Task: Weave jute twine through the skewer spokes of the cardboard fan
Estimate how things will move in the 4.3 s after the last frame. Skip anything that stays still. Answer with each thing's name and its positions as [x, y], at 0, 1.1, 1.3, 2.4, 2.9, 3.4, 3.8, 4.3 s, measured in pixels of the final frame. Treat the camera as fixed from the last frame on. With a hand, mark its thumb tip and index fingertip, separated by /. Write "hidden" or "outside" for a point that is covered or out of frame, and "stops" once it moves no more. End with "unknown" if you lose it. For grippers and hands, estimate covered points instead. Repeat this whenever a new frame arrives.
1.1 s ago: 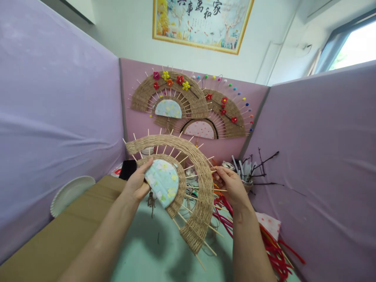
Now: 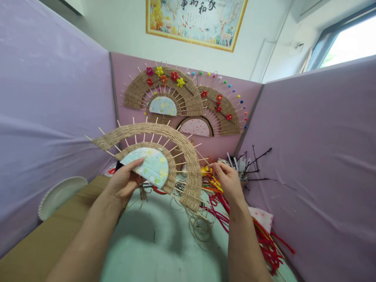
jute-woven fan with blue floral center: [154, 152] [148, 147] [144, 147] [141, 146] [139, 145] [146, 148] [145, 151] [155, 154]
left hand: [146, 161]/[148, 154] [141, 157]/[143, 149] [139, 156]/[140, 147] [136, 156]/[135, 146] [132, 155]/[129, 146] [138, 157]/[137, 148] [140, 159]/[140, 151] [142, 160]/[143, 152]
right hand: [213, 162]/[209, 169] [217, 161]/[207, 166] [213, 163]/[209, 167] [214, 163]/[208, 168] [203, 170]/[200, 171] [204, 170]/[204, 174] [199, 175]/[211, 181] [205, 171]/[211, 177]

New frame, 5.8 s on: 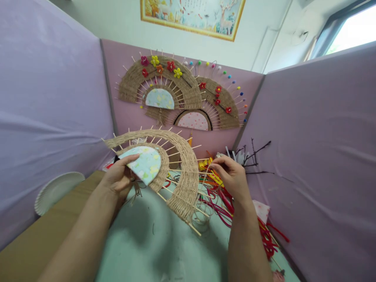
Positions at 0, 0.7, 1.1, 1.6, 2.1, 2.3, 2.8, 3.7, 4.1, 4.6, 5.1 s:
jute-woven fan with blue floral center: [159, 157] [162, 162] [162, 172] [161, 177] [162, 183] [163, 188] [168, 196] [168, 198] [166, 203] [167, 202] [171, 206]
loose jute twine strand: [203, 201] [203, 201] [204, 206] [207, 208] [206, 208] [208, 204] [211, 177] [208, 214] [210, 207] [214, 191] [214, 168]
left hand: [142, 157]/[144, 151] [143, 159]/[147, 154] [145, 164]/[150, 155] [142, 167]/[150, 159] [145, 170]/[153, 162] [146, 173]/[155, 169] [152, 179]/[157, 170] [163, 169]/[162, 170] [165, 174]/[165, 173] [164, 172]/[164, 172] [166, 174]/[169, 174]
right hand: [212, 163]/[212, 168] [209, 163]/[208, 166] [215, 161]/[214, 164] [201, 167]/[202, 171] [210, 161]/[211, 165] [213, 162]/[214, 165] [209, 166]/[212, 170] [208, 171]/[215, 178] [210, 173]/[211, 171] [215, 169]/[217, 168] [210, 168]/[207, 170]

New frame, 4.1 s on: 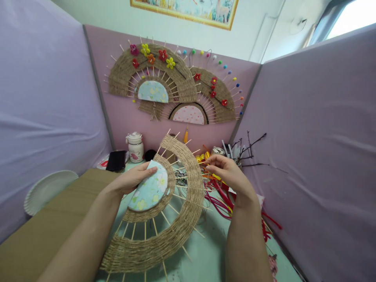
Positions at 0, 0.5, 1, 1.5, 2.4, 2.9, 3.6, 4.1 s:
jute-woven fan with blue floral center: [162, 198] [162, 197] [166, 201] [169, 205] [173, 214] [174, 216] [176, 218] [177, 223]
loose jute twine strand: [205, 200] [209, 185] [210, 161] [213, 164] [211, 159] [216, 160] stops
left hand: [160, 169]/[161, 168] [158, 168]/[158, 168] [160, 170]/[164, 169] [164, 173]/[169, 171] [171, 182]/[176, 181] [172, 184]/[178, 182] [173, 185]/[179, 185] [175, 192]/[182, 190]
right hand: [205, 167]/[206, 165] [210, 163]/[212, 161] [205, 162]/[202, 164] [214, 156]/[214, 158] [211, 157]/[212, 161] [216, 154]/[215, 156] [217, 153]/[215, 153] [220, 153]/[217, 153]

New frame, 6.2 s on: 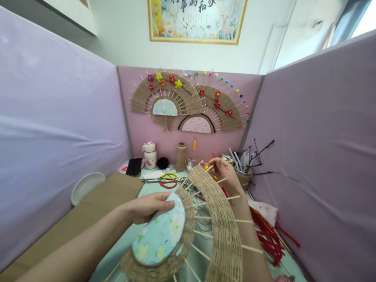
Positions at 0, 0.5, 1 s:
jute-woven fan with blue floral center: [179, 239] [199, 178] [184, 157]
loose jute twine strand: [207, 165] [200, 186] [192, 211]
left hand: [177, 203]/[183, 204] [175, 163]/[179, 160] [166, 160]/[169, 156]

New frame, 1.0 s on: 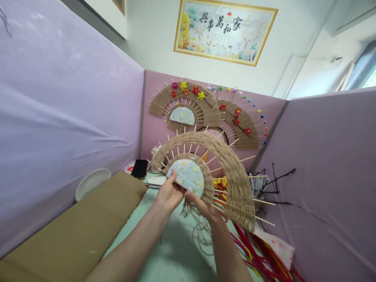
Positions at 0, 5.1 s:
jute-woven fan with blue floral center: [199, 170] [190, 242]
loose jute twine strand: [201, 233] [213, 178]
left hand: [180, 170]/[183, 165] [199, 179]/[202, 172]

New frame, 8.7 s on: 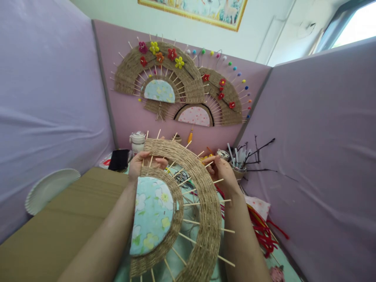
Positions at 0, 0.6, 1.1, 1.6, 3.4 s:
jute-woven fan with blue floral center: [174, 214] [173, 210] [172, 204] [173, 201] [187, 184]
loose jute twine strand: [211, 164] [204, 164] [206, 161] [210, 159] [211, 258]
left hand: [152, 153]/[158, 135] [150, 152]/[155, 134] [144, 149]/[144, 132] [141, 149]/[140, 132] [167, 164]/[170, 156]
right hand: [216, 154]/[205, 163] [207, 160]/[205, 169] [209, 158]/[207, 164] [215, 154]/[211, 161] [217, 155]/[215, 162]

